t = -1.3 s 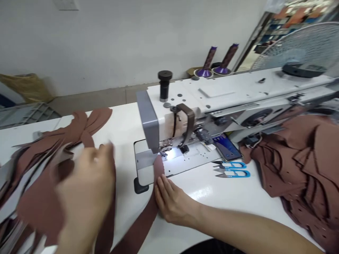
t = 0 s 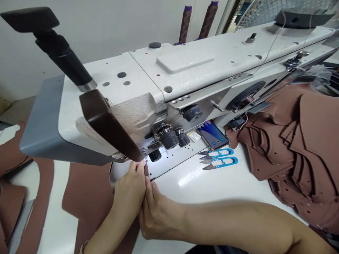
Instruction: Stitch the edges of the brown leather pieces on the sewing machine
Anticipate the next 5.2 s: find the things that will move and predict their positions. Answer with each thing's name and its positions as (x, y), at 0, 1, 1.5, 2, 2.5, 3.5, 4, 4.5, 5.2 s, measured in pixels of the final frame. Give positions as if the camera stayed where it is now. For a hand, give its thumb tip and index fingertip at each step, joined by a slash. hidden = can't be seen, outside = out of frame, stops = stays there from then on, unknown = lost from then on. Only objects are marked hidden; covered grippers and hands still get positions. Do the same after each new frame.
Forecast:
narrow brown leather strip: (131, 235) (129, 239) (126, 232) (128, 250) (134, 243) (136, 232) (137, 242) (139, 249) (142, 230)
brown leather panel with pale backing: (91, 198) (91, 195) (92, 190) (86, 193) (92, 192) (87, 192) hidden hidden (107, 181)
left hand: (141, 170)/(142, 162) (142, 171)/(143, 161) (142, 166)/(146, 166) (123, 203)/(136, 189) (138, 189)/(145, 174) (137, 180)/(145, 167) unknown
right hand: (143, 209)/(138, 194) (144, 207)/(140, 196) (145, 194)/(140, 183) (142, 212)/(137, 196) (144, 206)/(138, 192) (144, 195)/(139, 183) (144, 230)/(141, 215) (146, 221)/(142, 204) (145, 200)/(142, 187)

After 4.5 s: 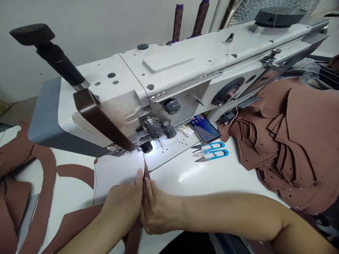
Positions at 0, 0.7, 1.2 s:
narrow brown leather strip: (136, 231) (139, 216) (141, 221)
right hand: (142, 208)/(138, 194) (141, 190)/(139, 179) (140, 193)/(138, 181)

